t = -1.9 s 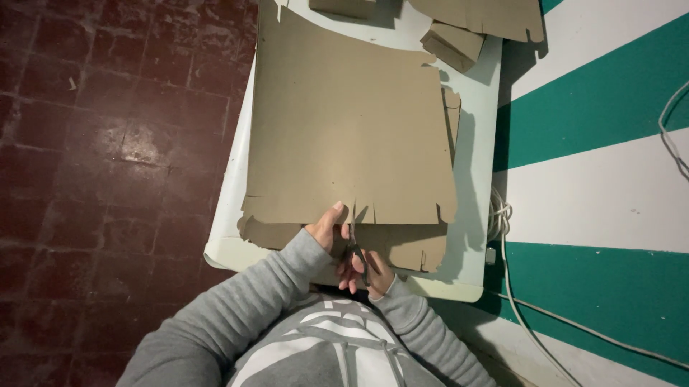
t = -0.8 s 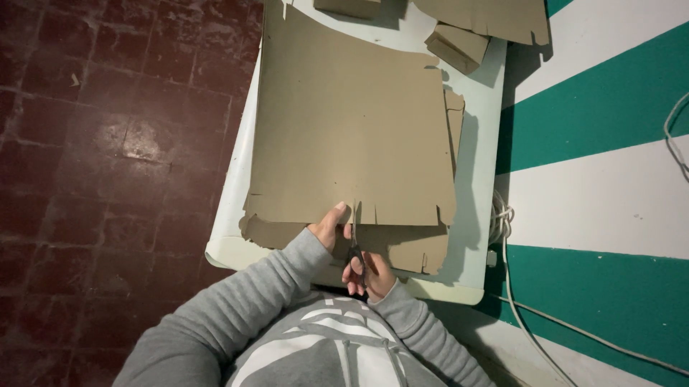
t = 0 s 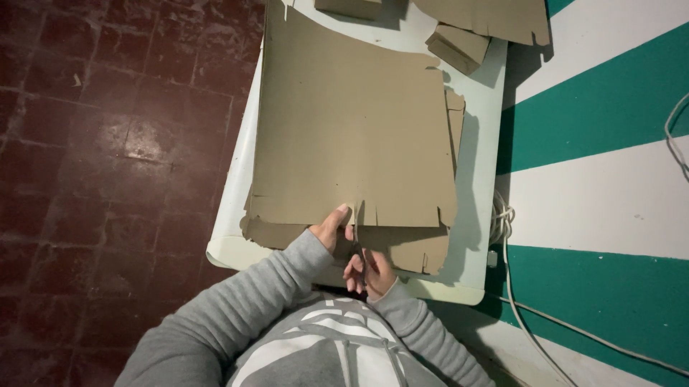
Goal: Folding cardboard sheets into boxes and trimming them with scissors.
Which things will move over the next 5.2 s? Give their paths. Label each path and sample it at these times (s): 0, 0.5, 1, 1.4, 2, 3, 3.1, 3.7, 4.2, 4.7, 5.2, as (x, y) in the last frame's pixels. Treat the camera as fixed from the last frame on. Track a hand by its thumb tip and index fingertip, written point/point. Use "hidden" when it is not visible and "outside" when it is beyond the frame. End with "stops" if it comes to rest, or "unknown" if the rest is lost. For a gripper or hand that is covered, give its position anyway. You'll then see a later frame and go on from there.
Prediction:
black-handled scissors: (357, 243) (354, 232) (352, 231) (352, 234) (477, 228) (461, 224) (460, 230) (468, 237) (477, 245) stops
notched brown cardboard sheet: (351, 137) (351, 138) (352, 139) (353, 140) (352, 136) (345, 119) (343, 130) (358, 154) (405, 117) (375, 143) (375, 150)
left hand: (342, 208)/(348, 231) (342, 209)/(348, 234) (343, 208)/(346, 235) (342, 208)/(346, 233) (315, 188)/(309, 212) (305, 208)/(305, 190) (321, 221)/(316, 211) (330, 214)/(345, 234) (341, 204)/(349, 203) (313, 175)/(311, 160) (316, 192)/(311, 161)
right hand: (357, 256)/(349, 274) (361, 243)/(349, 257) (357, 242)/(349, 255) (360, 244)/(353, 259) (458, 240)/(473, 255) (449, 214)/(456, 212) (452, 206)/(454, 199) (441, 213)/(439, 202) (438, 229)/(444, 210) (387, 242)/(398, 228) (399, 239)/(388, 221)

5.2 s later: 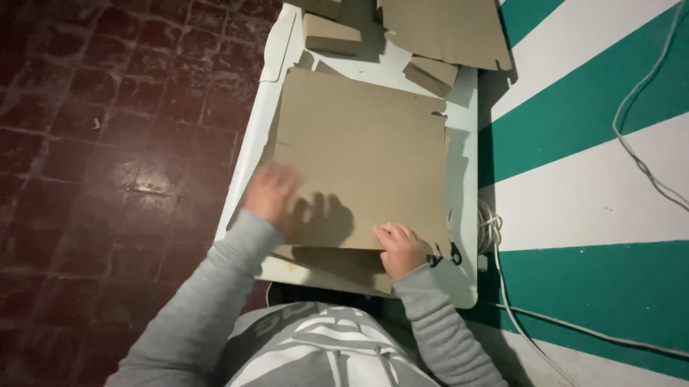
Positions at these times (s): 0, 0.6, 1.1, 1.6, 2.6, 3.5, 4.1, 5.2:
notched brown cardboard sheet: (361, 163) (356, 160) (353, 161) (350, 167) (339, 148) (324, 158) (359, 187) (353, 195)
left hand: (306, 206)/(300, 177) (329, 228)/(317, 224) (346, 227)/(330, 210) (300, 219)/(295, 202) (324, 203)/(313, 202) (313, 217)/(302, 212) (345, 227)/(330, 224) (298, 201)/(277, 164)
right hand: (389, 248)/(377, 230) (380, 234)/(391, 236) (350, 220)/(363, 218) (389, 221)/(395, 217) (408, 262)/(426, 232) (416, 243)/(417, 221) (452, 249)/(456, 238) (439, 208)/(437, 199)

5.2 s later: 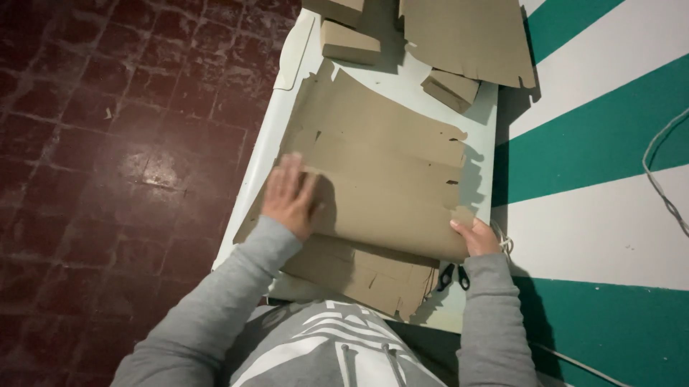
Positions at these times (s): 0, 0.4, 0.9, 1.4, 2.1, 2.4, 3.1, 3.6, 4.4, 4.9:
left hand: (319, 202)/(303, 164) (347, 220)/(348, 180) (349, 224)/(349, 181) (347, 222)/(342, 185) (343, 220)/(327, 180) (347, 227)/(330, 180) (343, 240)/(327, 176) stops
right hand: (455, 221)/(452, 212) (459, 213)/(460, 203) (376, 186)/(383, 200) (367, 188)/(377, 173) (368, 178)/(374, 174) (368, 180)/(372, 169) (329, 277)/(349, 234) (366, 245)/(371, 223) (453, 228)/(453, 227) (452, 225)/(450, 226)

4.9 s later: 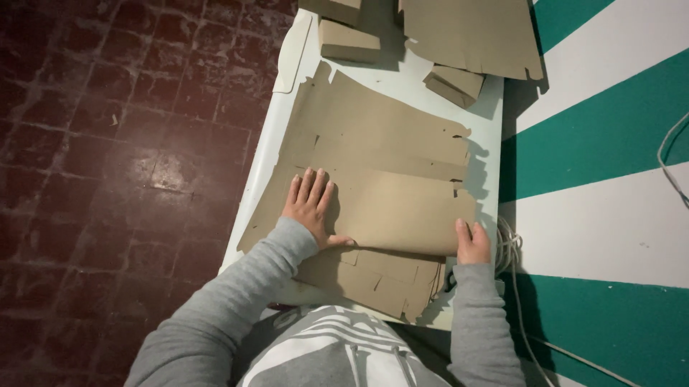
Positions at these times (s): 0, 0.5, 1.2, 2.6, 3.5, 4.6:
left hand: (351, 244)/(327, 178) (349, 242)/(327, 176) (346, 240)/(326, 174) (312, 237)/(283, 170) (304, 208)/(296, 186) (347, 227)/(344, 196)
right hand: (460, 221)/(458, 222) (363, 258)/(376, 232) (385, 270)/(415, 242) (454, 248)/(468, 237) (494, 245)/(499, 231) (453, 236)/(456, 224)

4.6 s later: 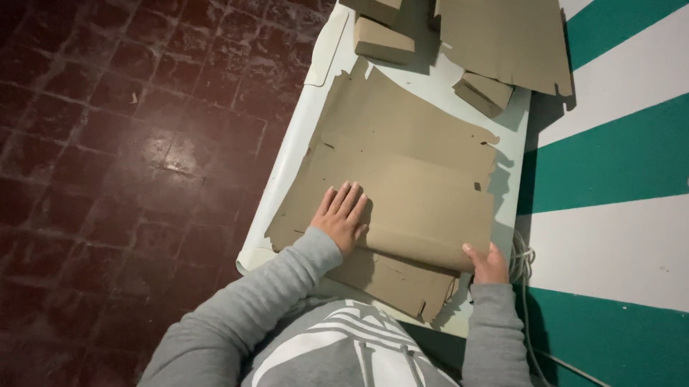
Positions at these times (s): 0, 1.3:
right hand: (467, 246)/(471, 235) (479, 265)/(489, 251)

